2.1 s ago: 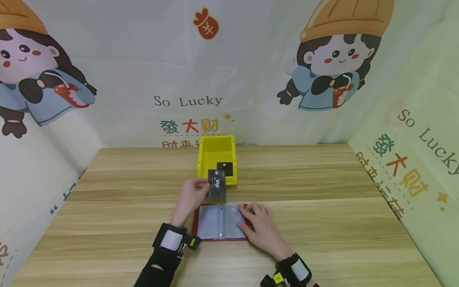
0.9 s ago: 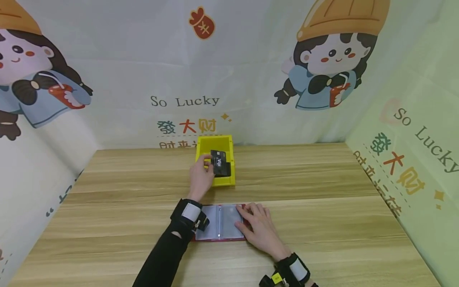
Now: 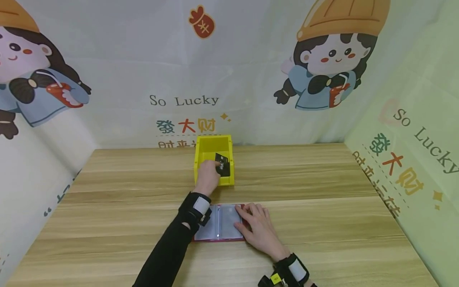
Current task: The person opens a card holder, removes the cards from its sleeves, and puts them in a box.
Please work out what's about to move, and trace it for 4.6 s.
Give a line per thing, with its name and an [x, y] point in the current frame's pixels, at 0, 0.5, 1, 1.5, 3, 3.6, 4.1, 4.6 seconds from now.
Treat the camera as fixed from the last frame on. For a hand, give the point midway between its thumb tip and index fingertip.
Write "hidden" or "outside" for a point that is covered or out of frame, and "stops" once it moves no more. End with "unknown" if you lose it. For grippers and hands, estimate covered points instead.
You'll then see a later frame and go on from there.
left hand: [214, 167] [216, 170] [215, 174] [216, 175] [217, 190] [216, 216] stops

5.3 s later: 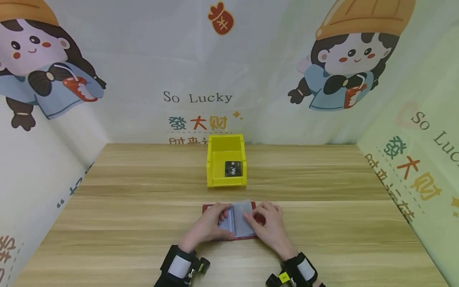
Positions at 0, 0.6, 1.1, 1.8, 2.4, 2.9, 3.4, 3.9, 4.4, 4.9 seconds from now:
left hand: [227, 215] [224, 205] [222, 201] [215, 204] [209, 203] [215, 210] [227, 212] stops
right hand: [241, 212] [237, 217] [232, 217] [225, 221] [224, 222] [241, 207] stops

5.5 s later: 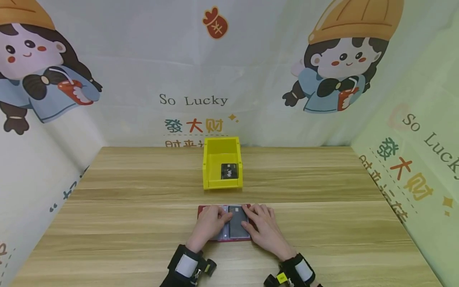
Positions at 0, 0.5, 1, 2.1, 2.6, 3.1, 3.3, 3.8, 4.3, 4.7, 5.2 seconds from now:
plain black chip card: [237, 222] [236, 221] [235, 221] [225, 221] [219, 219] [216, 215] [218, 210] [222, 196] [225, 180] [226, 171] [229, 166]
left hand: [225, 214] [224, 213] [224, 214] [216, 214] [211, 212] [207, 208] [208, 205] [211, 191] [213, 177] [214, 168] [217, 162]

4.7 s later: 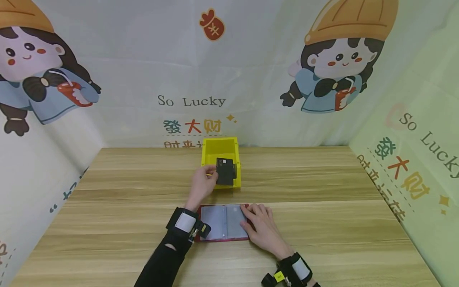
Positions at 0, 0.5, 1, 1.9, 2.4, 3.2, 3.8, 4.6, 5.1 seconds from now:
left hand: [213, 168] [216, 163] [219, 166] [225, 176] [225, 175] [224, 173] [219, 208] [221, 219] [222, 216]

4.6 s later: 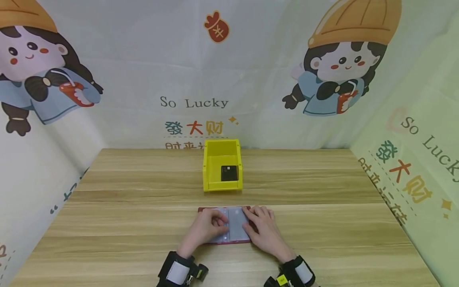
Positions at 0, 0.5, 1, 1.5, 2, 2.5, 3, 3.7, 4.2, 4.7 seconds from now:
left hand: [223, 221] [224, 218] [224, 220] [223, 220] [222, 216] [221, 214] [217, 206] [208, 211] [204, 209] [207, 213]
right hand: [237, 211] [238, 210] [235, 208] [235, 209] [235, 216] [236, 216] [226, 219] [220, 224] [220, 225] [237, 212]

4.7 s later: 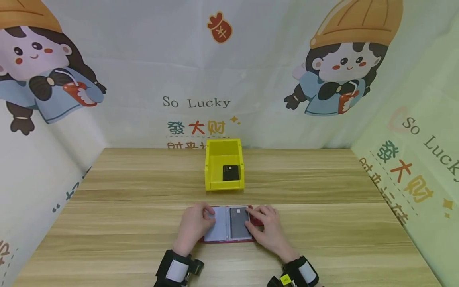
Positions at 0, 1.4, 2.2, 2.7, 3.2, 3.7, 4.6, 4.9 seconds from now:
plain black chip card: [240, 222] [240, 222] [239, 222] [239, 222] [237, 222] [236, 222] [229, 222] [227, 222]
left hand: [209, 212] [225, 213] [225, 212] [225, 212] [225, 213] [225, 213] [218, 214] [217, 214]

